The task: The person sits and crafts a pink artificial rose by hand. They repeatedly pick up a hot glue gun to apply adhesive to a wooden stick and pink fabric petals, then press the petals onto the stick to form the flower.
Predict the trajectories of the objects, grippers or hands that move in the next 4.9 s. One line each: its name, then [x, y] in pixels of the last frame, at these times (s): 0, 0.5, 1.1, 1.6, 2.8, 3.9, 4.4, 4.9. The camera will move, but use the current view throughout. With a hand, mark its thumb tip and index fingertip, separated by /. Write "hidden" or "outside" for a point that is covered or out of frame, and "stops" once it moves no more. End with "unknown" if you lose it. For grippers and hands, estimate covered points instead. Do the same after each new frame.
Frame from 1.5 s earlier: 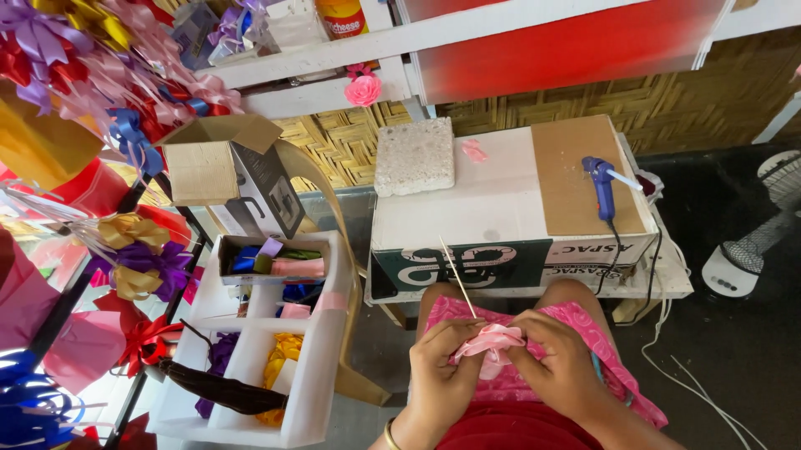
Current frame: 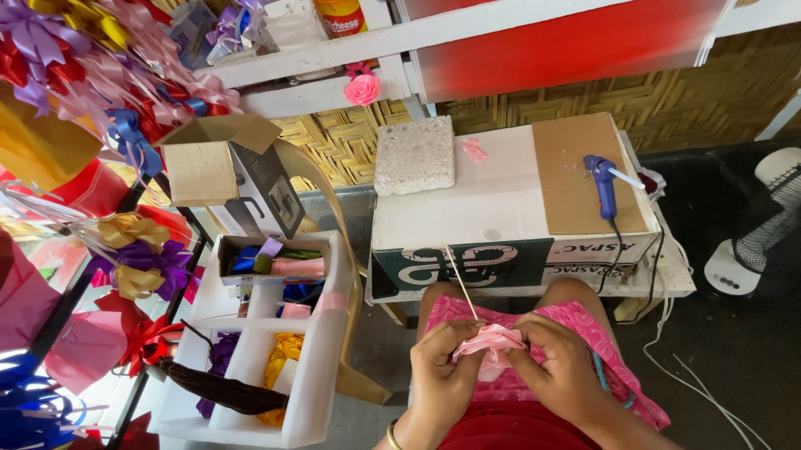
pink fabric rose on wooden stick: [489, 344] [489, 347] [481, 340] [475, 341] [492, 355] [464, 336] [472, 359] [438, 336]
left hand: [485, 340]/[485, 333] [492, 348]/[492, 299] [458, 306]/[493, 310] [418, 299]/[485, 309] [439, 304]/[511, 336] [420, 293]/[486, 313] [431, 307]/[489, 334] [413, 308]/[448, 313]
right hand: [502, 345]/[501, 345] [507, 344]/[530, 355] [502, 329]/[501, 292] [509, 335]/[495, 288] [538, 367]/[523, 334] [494, 391]/[481, 356] [500, 334]/[497, 317] [526, 181]/[536, 160]

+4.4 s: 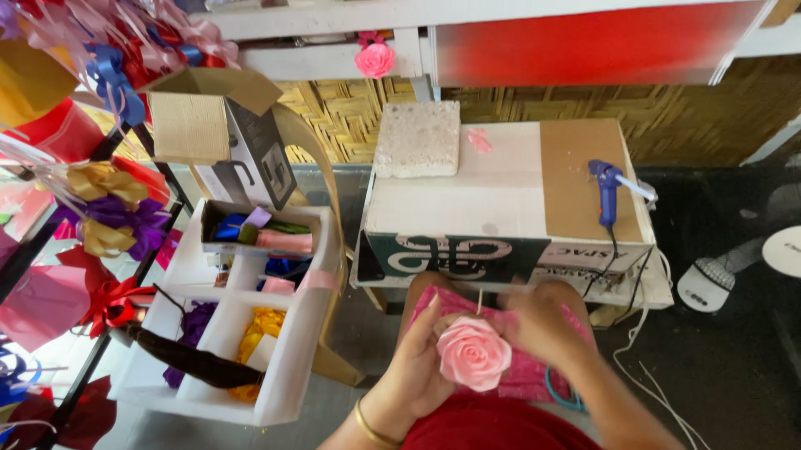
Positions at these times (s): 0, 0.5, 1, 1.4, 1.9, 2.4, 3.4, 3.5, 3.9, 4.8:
pink fabric rose on wooden stick: [473, 354] [432, 326] [414, 332] [405, 335] [426, 281] [439, 302] [440, 286] stops
blue hot glue gun: [607, 186] [607, 186] [607, 186] [607, 186] [607, 186] [607, 186] [563, 312] [556, 314] [552, 314] [568, 294]
pink fabric petal: [483, 145] [483, 145] [472, 140] [466, 169] [477, 252] [475, 280] [478, 253] stops
pink fabric petal: [477, 136] [477, 136] [474, 134] [484, 153] [500, 183] stops
left hand: [435, 297]/[494, 329] [408, 294]/[444, 303] [417, 333]/[439, 335] [412, 319]/[421, 308] [439, 270]/[442, 277] [459, 295]/[459, 302] [461, 274]/[466, 278] [461, 274]/[464, 278] [461, 274]/[465, 275] [463, 278]/[465, 284]
right hand: [496, 329]/[495, 312] [535, 177]/[548, 157] [469, 151]/[478, 135] [477, 178]/[469, 172] [495, 250]/[484, 229] [580, 221]/[583, 237] [560, 334]/[557, 308] [552, 337]/[553, 311] [546, 337]/[546, 312] [561, 320]/[556, 302]

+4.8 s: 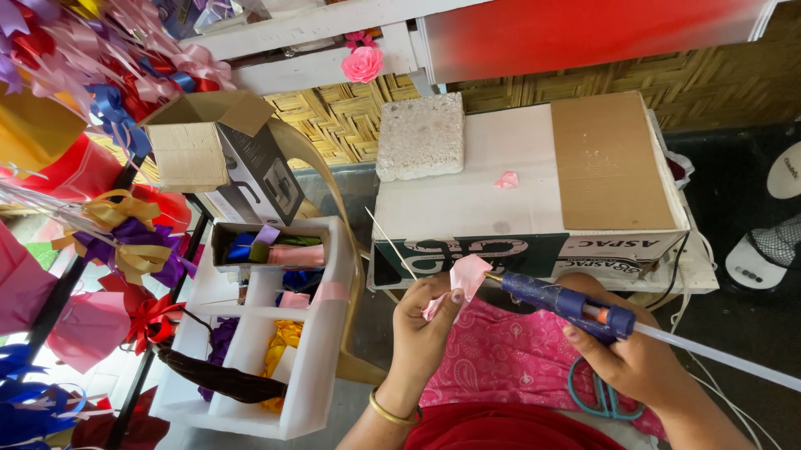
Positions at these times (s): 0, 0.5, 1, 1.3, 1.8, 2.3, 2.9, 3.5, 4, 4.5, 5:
pink fabric rose on wooden stick: [436, 307] [434, 308] [440, 320] [446, 325] [476, 335] [472, 330] [502, 381] [506, 385] [489, 351] [490, 333] [492, 329]
blue hot glue gun: [571, 305] [569, 294] [624, 151] [611, 159] [620, 170] stops
pink fabric petal: [469, 273] [466, 276] [471, 293] [480, 302] [515, 321] [549, 302] [532, 367] [526, 374] [518, 324] [516, 317] hidden
left hand: [460, 293]/[464, 298] [460, 293]/[463, 303] [459, 306]/[466, 320] [467, 313]/[468, 328] [502, 331]/[495, 341] [476, 327]/[479, 302] [494, 375]/[493, 343] [481, 386]/[501, 343] [495, 347]/[495, 338] [492, 329]/[491, 326] [496, 330]/[492, 308]
right hand: [569, 330]/[564, 309] [568, 324]/[562, 304] [617, 166]/[626, 164] [602, 173]/[615, 180] [524, 320]/[510, 295] [560, 304]/[563, 306] [555, 379]/[566, 381] [543, 382]/[550, 384] [535, 327]/[520, 304] [525, 328]/[512, 326] [508, 340]/[503, 321]

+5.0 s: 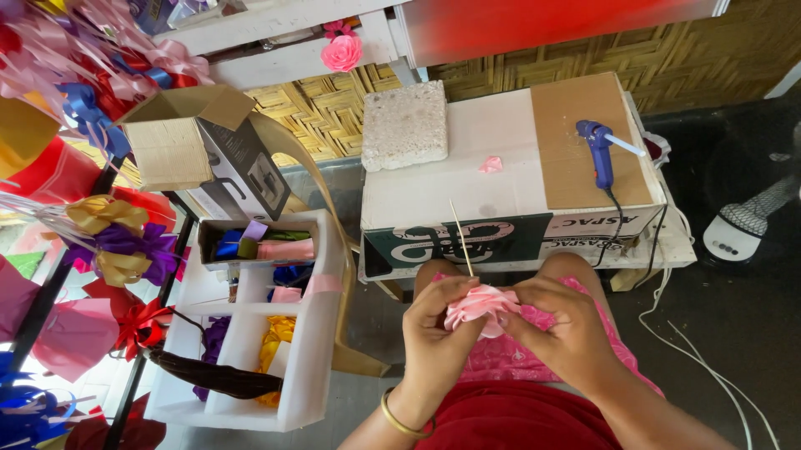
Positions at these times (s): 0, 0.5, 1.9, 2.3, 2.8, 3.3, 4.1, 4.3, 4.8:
pink fabric rose on wooden stick: [482, 307] [483, 319] [481, 300] [482, 322] [487, 312] [486, 327] [512, 320] [505, 309] [518, 327]
left hand: [485, 308]/[480, 287] [481, 315]/[478, 303] [479, 319]/[481, 286] [458, 283]/[492, 275] [466, 284]/[495, 277] [419, 281]/[502, 286] [308, 325]/[327, 350] [398, 377]/[414, 356] [382, 326]/[396, 321]
right hand: [497, 317]/[492, 299] [498, 315]/[499, 315] [500, 307]/[506, 315] [496, 309]/[509, 303] [489, 313]/[505, 257] [475, 331]/[469, 300] [488, 331]/[486, 307] [482, 334]/[481, 304] [476, 350]/[472, 323]

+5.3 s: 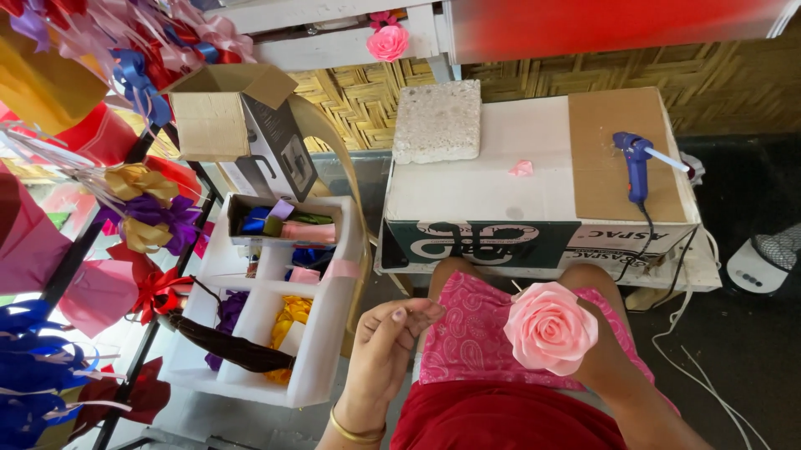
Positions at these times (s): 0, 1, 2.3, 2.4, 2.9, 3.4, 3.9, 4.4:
pink fabric rose on wooden stick: [549, 328] [546, 330] [516, 378] [517, 377] [516, 374] [481, 337] [513, 338] [489, 330]
left hand: [408, 310]/[428, 301] [418, 312]/[432, 309] [519, 403]/[515, 309] [522, 407]/[516, 310] [527, 404]/[517, 307] [425, 319]/[459, 263] [457, 320]/[504, 292] [468, 305]/[505, 297]
right hand: [502, 361]/[496, 336] [509, 371]/[498, 352] [525, 339]/[517, 328] [525, 339]/[518, 328] [530, 330]/[528, 338] [503, 349]/[487, 293] [494, 335]/[495, 306] [494, 316]/[490, 308]

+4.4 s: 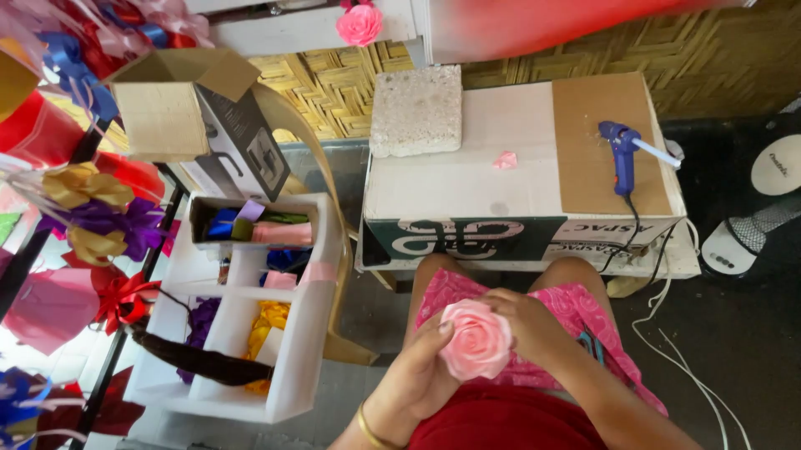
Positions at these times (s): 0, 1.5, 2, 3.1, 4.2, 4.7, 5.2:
pink fabric rose on wooden stick: [476, 339] [481, 326] [463, 314] [469, 307] [470, 311] [471, 313] [465, 330]
blue hot glue gun: [622, 150] [622, 150] [622, 150] [583, 275] [589, 265] [599, 258] [619, 184]
pink fabric petal: [506, 160] [530, 277] [508, 245] [498, 227] [499, 229] [501, 231] [506, 243]
left hand: [454, 323]/[492, 309] [494, 320]/[512, 285] [477, 309]/[483, 268] [487, 316]/[478, 250] [485, 321]/[480, 253] [484, 322]/[481, 255] [475, 345]/[479, 270]
right hand: [480, 318]/[475, 309] [529, 284]/[510, 237] [596, 201]/[600, 193] [573, 294]/[572, 288] [578, 285]/[575, 280] [589, 278]/[588, 276] [610, 206]/[612, 205]

